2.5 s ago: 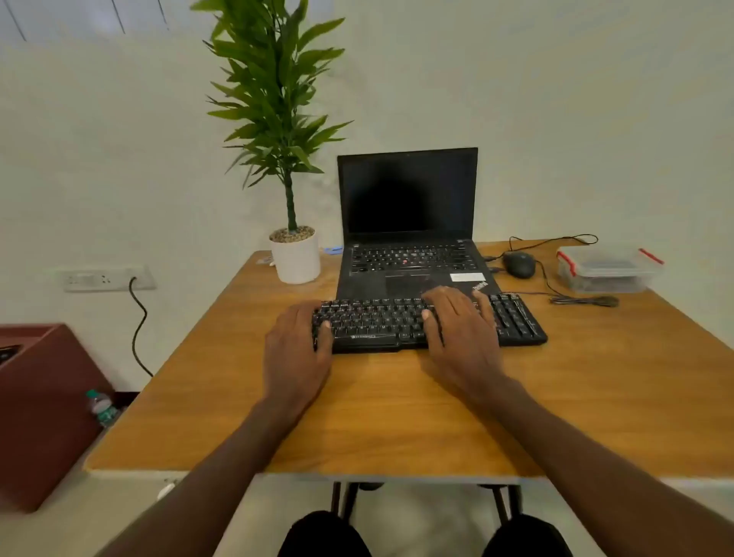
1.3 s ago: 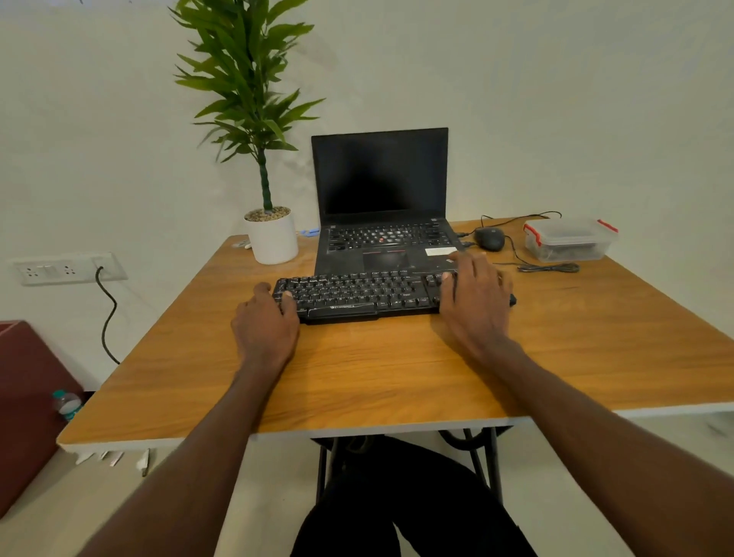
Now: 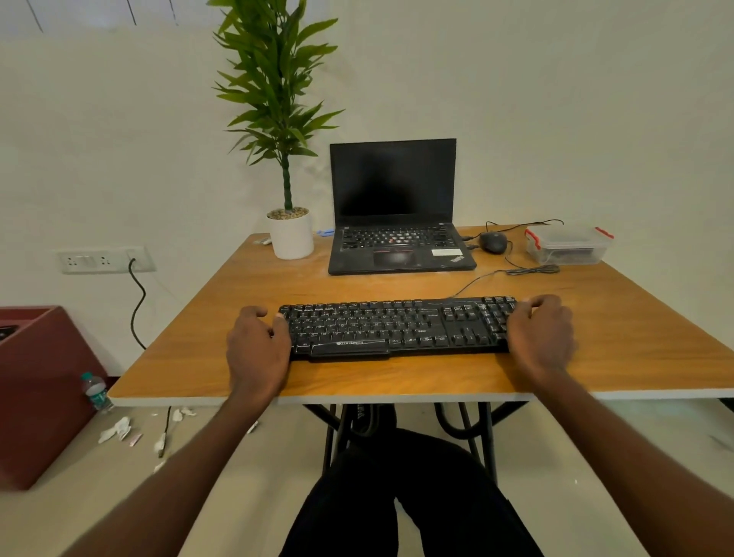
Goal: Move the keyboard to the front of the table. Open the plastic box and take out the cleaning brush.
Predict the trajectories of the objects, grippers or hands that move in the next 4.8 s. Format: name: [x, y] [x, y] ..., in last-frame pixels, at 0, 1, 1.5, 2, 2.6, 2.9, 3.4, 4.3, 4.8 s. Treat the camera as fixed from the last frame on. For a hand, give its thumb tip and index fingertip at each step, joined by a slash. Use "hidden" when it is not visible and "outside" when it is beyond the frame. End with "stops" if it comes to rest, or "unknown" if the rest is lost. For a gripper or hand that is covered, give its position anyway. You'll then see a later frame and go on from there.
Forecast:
clear plastic box with red latches: [568, 248] [568, 248] [568, 248] [573, 246] [580, 266] [608, 299] [615, 304] [639, 305] [652, 300]
clear plastic lid: [569, 234] [569, 234] [569, 234] [573, 234] [571, 255] [589, 283] [584, 289] [587, 288] [594, 272]
left hand: [275, 313]/[264, 311] [441, 275]/[434, 260] [520, 252]/[514, 253] [548, 237]/[538, 245] [540, 268]/[531, 270] [558, 293]/[549, 299] [539, 290]/[536, 293] [608, 303]/[571, 287] [607, 301]/[582, 242]
right hand: [530, 300]/[535, 304] [511, 264]/[505, 265] [566, 251]/[567, 238] [586, 258]/[595, 242] [656, 256]/[664, 253] [666, 286]/[657, 278] [667, 282]/[657, 275] [681, 293]/[657, 290] [674, 288]/[685, 269]

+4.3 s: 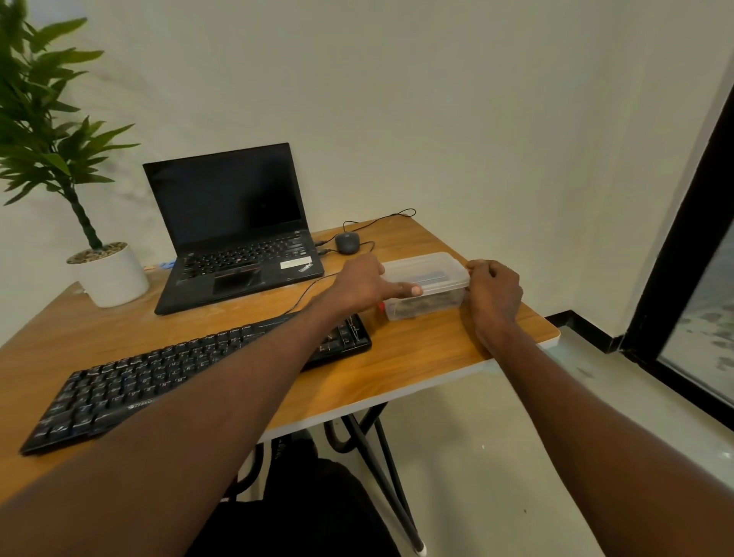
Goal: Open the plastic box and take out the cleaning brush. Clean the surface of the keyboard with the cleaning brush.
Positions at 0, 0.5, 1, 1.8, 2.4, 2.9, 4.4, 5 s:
clear plastic box with red latches: [423, 291] [423, 286] [423, 286] [410, 279] [416, 279] [426, 271] stops
clear plastic lid: [422, 273] [425, 257] [437, 289] [439, 313] stops
black cleaning brush: hidden hidden [416, 275] [416, 275] [403, 274] [327, 244] [56, 343] [32, 349]
left hand: [419, 289]/[388, 280] [418, 287]/[389, 234] [402, 311]/[405, 292] [394, 293]/[389, 284] [391, 289]/[387, 280] [258, 297]/[248, 271] [68, 446]/[57, 352] [77, 441]/[61, 353]
right hand: [481, 265]/[466, 266] [472, 263]/[477, 243] [485, 284]/[477, 269] [459, 256]/[447, 249] [418, 274]/[408, 268] [327, 243]/[321, 241] [64, 350]/[56, 322] [35, 356]/[40, 317]

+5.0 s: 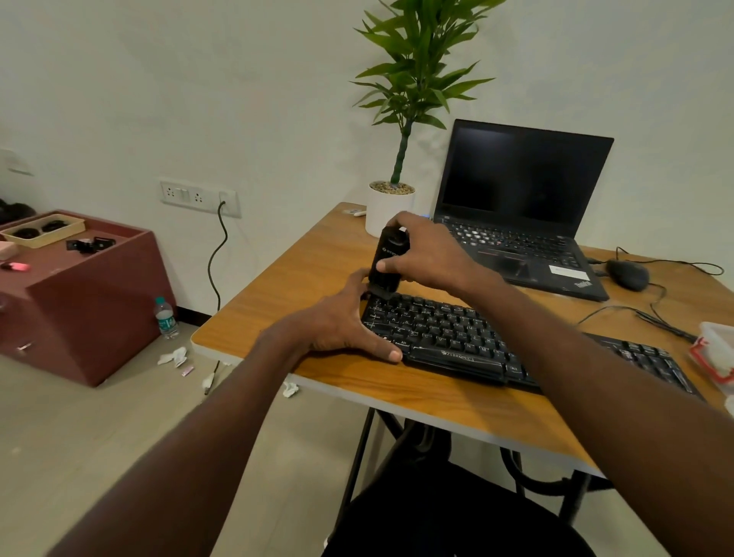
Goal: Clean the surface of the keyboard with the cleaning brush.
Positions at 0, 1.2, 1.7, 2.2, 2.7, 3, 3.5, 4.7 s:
black cleaning brush: [389, 263] [389, 264] [399, 259] [409, 265] [401, 265] [421, 273] [423, 270] [404, 268]
right hand: [379, 267]/[388, 235] [390, 274]/[372, 237] [393, 274]/[382, 231] [405, 270]/[389, 231] [410, 269]/[392, 236] [424, 285]/[406, 246] [427, 272]/[410, 242] [407, 276]/[394, 236]

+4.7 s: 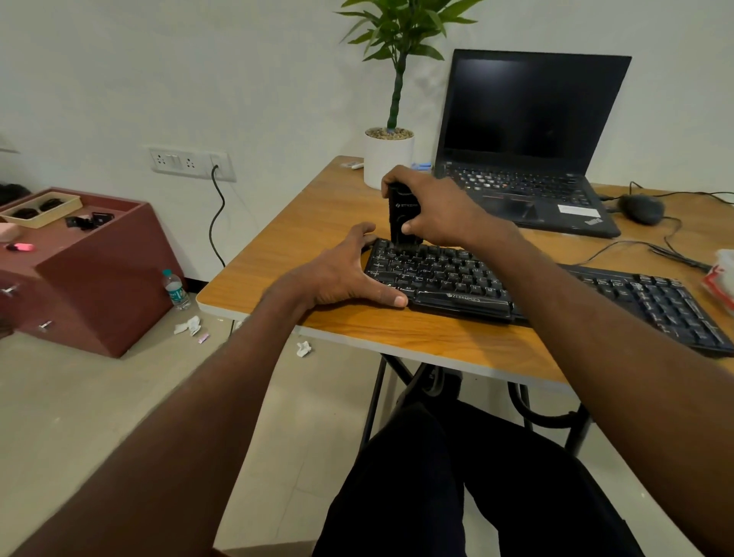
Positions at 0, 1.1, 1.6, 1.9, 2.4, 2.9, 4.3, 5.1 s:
black cleaning brush: [405, 214] [401, 211] [437, 208] [441, 208] [458, 220] [463, 219] [429, 216] [416, 199]
left hand: [406, 303]/[381, 226] [406, 302]/[380, 223] [404, 303]/[382, 227] [407, 299]/[384, 226] [402, 226]/[386, 212] [396, 230]/[384, 225] [374, 226]/[357, 208] [371, 219]/[353, 203]
right hand: [408, 222]/[393, 180] [406, 219]/[384, 184] [432, 212]/[411, 179] [443, 213]/[425, 175] [458, 232]/[442, 184] [463, 231]/[451, 185] [429, 222]/[414, 187] [413, 216]/[405, 163]

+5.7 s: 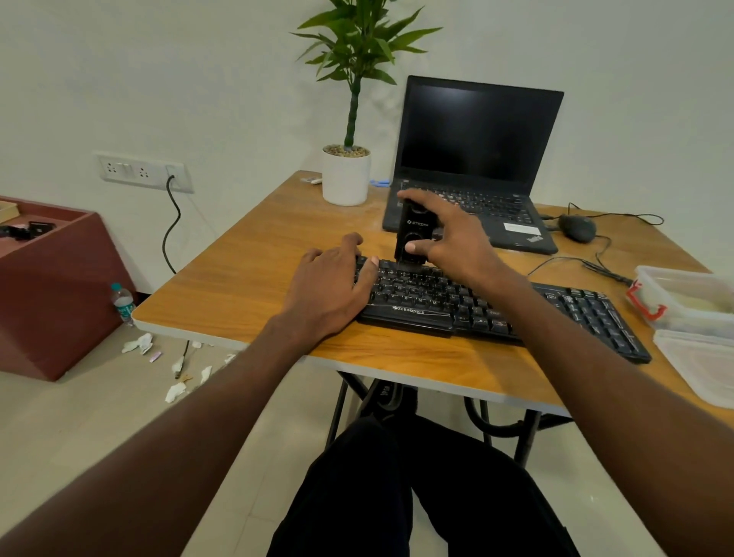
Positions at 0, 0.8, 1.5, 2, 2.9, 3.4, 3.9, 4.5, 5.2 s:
black cleaning brush: [415, 233] [426, 238] [436, 235] [473, 235] [497, 241] [478, 240] [509, 246] [501, 249] [531, 254]
left hand: [372, 254]/[362, 240] [364, 253]/[361, 248] [362, 254]/[361, 250] [363, 251]/[364, 240] [430, 267]/[421, 253] [429, 271]/[420, 263] stops
right hand: [415, 244]/[411, 191] [429, 246]/[417, 201] [446, 247]/[430, 199] [469, 243]/[477, 181] [488, 255]/[514, 191] [474, 261]/[473, 202] [508, 252]/[493, 211] [513, 266]/[503, 215] [540, 268]/[531, 216]

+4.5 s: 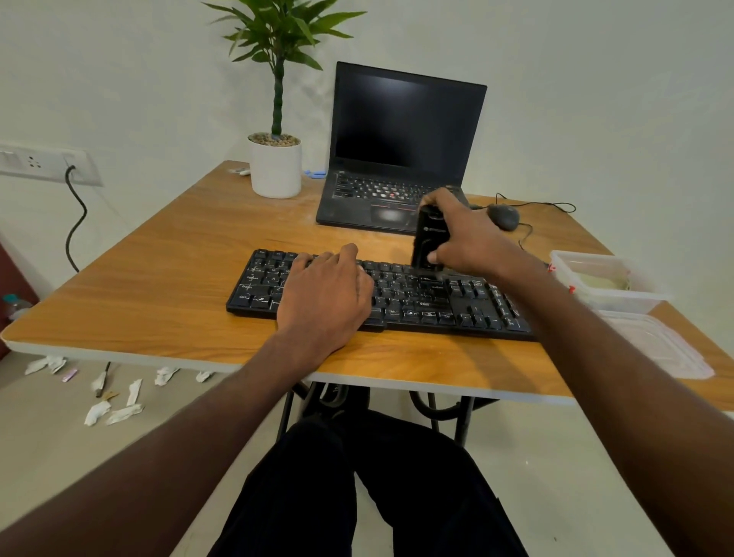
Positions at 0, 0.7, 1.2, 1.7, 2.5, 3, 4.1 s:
black cleaning brush: [430, 239] [458, 243] [499, 243] [489, 245] [509, 254] [512, 257] [528, 232]
left hand: [361, 268]/[354, 257] [362, 266]/[356, 256] [385, 261]/[378, 247] [433, 285]/[423, 275] [428, 287]/[416, 283] stops
right hand: [441, 255]/[430, 205] [466, 256]/[456, 206] [497, 256]/[493, 207] [488, 255]/[499, 204] [514, 266]/[528, 223] [513, 268]/[521, 221] [538, 248]/[536, 206]

